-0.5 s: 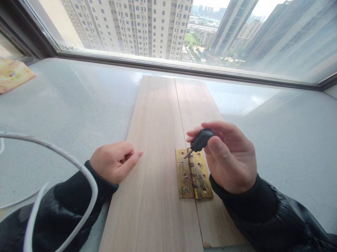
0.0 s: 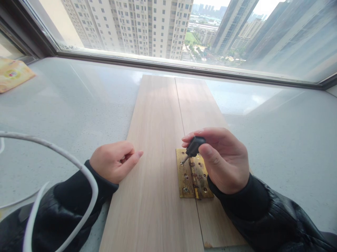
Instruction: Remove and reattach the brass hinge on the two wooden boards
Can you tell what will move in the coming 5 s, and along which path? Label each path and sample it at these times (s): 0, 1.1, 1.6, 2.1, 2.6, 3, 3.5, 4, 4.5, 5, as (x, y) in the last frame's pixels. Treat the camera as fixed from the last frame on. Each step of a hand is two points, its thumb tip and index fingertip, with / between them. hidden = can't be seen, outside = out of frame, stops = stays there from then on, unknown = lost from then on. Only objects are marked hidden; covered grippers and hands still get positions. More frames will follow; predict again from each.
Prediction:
black-handled screwdriver: (193, 148) hidden (195, 157) (195, 152) (197, 155) (191, 156) (198, 153) (197, 149) (199, 154) (193, 151)
right hand: (199, 145)/(198, 134) (182, 153)/(201, 162) (190, 158)/(196, 152) (207, 143)/(188, 144) (201, 161)/(200, 147) (201, 138)/(180, 163) (192, 159)/(191, 138) (207, 148)/(186, 148) (202, 153)/(193, 156) (191, 151)/(194, 141)

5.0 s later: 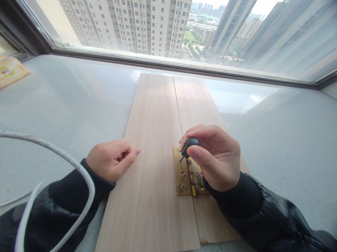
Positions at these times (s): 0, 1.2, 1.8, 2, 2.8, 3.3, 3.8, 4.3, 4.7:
black-handled screwdriver: (189, 148) (198, 147) (192, 152) (194, 168) (192, 153) (190, 152) (197, 150) (193, 148) (198, 146)
right hand: (187, 148)/(190, 138) (209, 141)/(191, 155) (201, 154)/(186, 147) (200, 142)/(184, 181) (207, 145)/(185, 144) (197, 161)/(177, 142) (219, 132)/(185, 144) (207, 145)/(189, 140) (216, 141)/(193, 147)

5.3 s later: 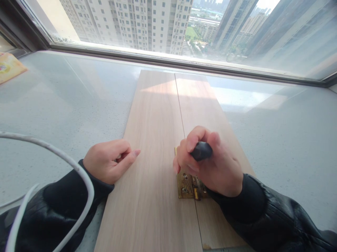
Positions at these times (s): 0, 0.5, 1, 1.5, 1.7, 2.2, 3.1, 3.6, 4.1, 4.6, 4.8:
black-handled screwdriver: (200, 152) (199, 152) (204, 151) (202, 149) (200, 148) (214, 153) (193, 148) (203, 147) (201, 160) (198, 163) (196, 164)
right hand: (217, 132)/(193, 153) (219, 145)/(194, 140) (217, 153)/(199, 151) (209, 153)/(203, 142) (214, 146)/(195, 144) (230, 125)/(203, 171) (197, 149)/(183, 139) (206, 145)/(196, 145) (177, 164)/(195, 165) (189, 164)/(194, 169) (190, 166)/(192, 169)

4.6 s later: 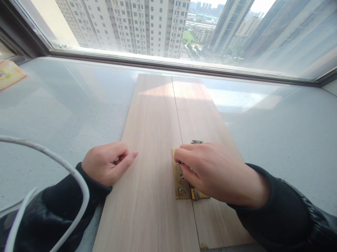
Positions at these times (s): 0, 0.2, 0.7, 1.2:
black-handled screwdriver: (193, 163) (192, 164) (190, 166) (217, 135)
small metal screw: (179, 162) (178, 162) (178, 162) (199, 141)
left hand: (134, 152)/(121, 165) (134, 152)/(121, 165) (135, 155)/(120, 165) (125, 170)/(129, 164)
right hand: (186, 165)/(190, 170) (187, 166)/(188, 170) (184, 162)/(182, 165) (201, 140)/(201, 143)

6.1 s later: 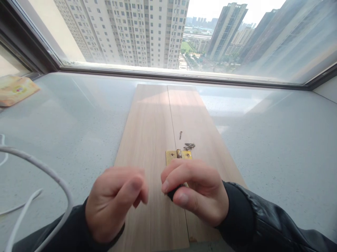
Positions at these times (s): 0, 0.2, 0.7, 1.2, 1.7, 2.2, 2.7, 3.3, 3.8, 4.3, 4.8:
black-handled screwdriver: (173, 193) (179, 192) (195, 187) (181, 199) (188, 189) (180, 208) (182, 209) (193, 204) (187, 189) (185, 201) (184, 191)
right hand: (170, 211)/(163, 204) (176, 189)/(172, 205) (180, 215)/(197, 206) (173, 217)/(172, 215) (180, 215)/(183, 190) (190, 227)/(175, 224) (186, 237)/(184, 208) (196, 224)/(193, 222) (197, 211)/(179, 204) outside/(180, 202) (198, 192)/(177, 208)

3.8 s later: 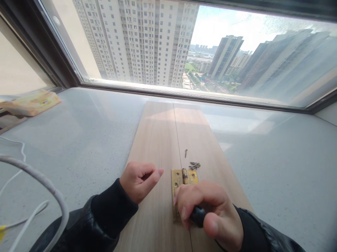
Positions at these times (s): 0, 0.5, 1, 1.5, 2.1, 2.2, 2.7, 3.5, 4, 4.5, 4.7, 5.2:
black-handled screwdriver: (197, 215) (195, 228) (194, 217) (193, 218) (196, 235) (198, 250) (201, 219) (197, 239) (199, 201) (199, 204) (193, 219) (190, 220)
small metal screw: hidden hidden hidden (178, 198) (178, 198) (178, 198) (176, 198) (173, 197) (172, 197) (172, 198) (170, 197) (168, 195)
right hand: (209, 240)/(189, 231) outside/(190, 229) (209, 219)/(186, 236) outside/(185, 216) (204, 245)/(182, 244) (205, 246)/outside outside/(203, 214) outside/(186, 251) (211, 211)/(195, 211) (204, 215)/(192, 214) outside/(183, 223) (194, 251)/(182, 211)

